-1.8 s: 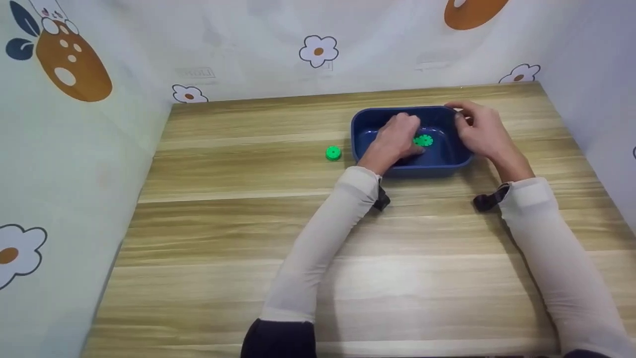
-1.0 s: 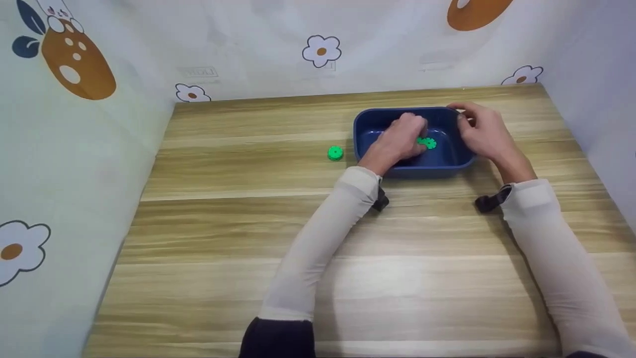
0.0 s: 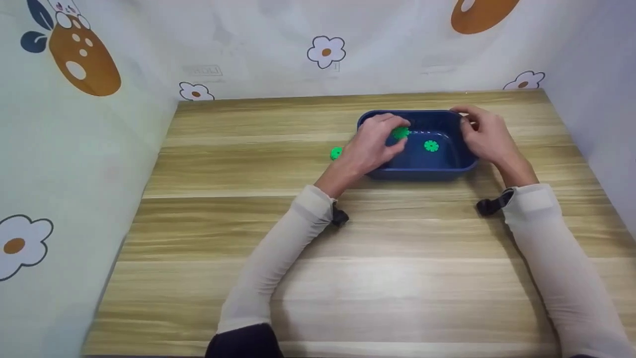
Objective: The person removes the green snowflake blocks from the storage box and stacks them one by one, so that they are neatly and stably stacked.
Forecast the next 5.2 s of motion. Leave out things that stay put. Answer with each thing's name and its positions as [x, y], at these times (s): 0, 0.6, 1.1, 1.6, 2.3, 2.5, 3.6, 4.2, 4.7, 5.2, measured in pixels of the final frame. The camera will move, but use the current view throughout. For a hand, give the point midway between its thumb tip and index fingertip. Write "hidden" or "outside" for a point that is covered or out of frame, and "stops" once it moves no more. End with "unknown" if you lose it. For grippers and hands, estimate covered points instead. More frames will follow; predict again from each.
green snowflake block: [400, 132] [370, 126] [347, 129] [342, 139] [337, 151] stops
left hand: [405, 135] [372, 130] [349, 133] [344, 144] [339, 157] [338, 158] [338, 158] [336, 158] [336, 157] [348, 135]

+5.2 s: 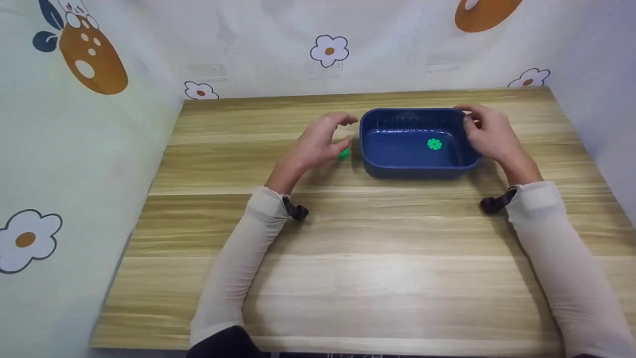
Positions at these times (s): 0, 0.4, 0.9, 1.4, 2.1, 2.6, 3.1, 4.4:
left hand: [351, 133] [378, 133] [407, 132] [426, 135] [437, 143] [433, 152] [429, 153] [426, 153]

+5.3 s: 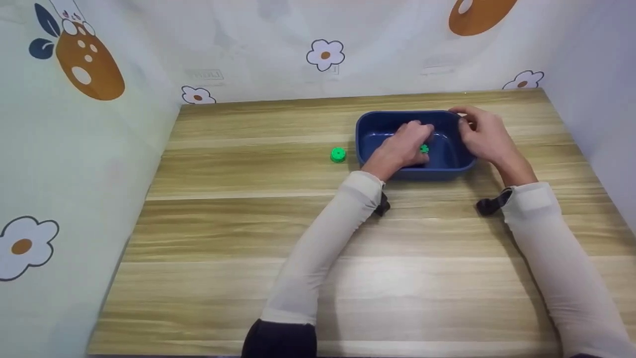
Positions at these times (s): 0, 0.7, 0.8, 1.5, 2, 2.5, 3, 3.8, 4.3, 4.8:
green snowflake block: [423, 149] [411, 144] [407, 142] [384, 139] [369, 135] [355, 133] [349, 134] [337, 148] stops
left hand: [423, 152] [413, 147] [409, 144] [385, 143] [371, 141] [356, 140] [348, 140] [336, 150] stops

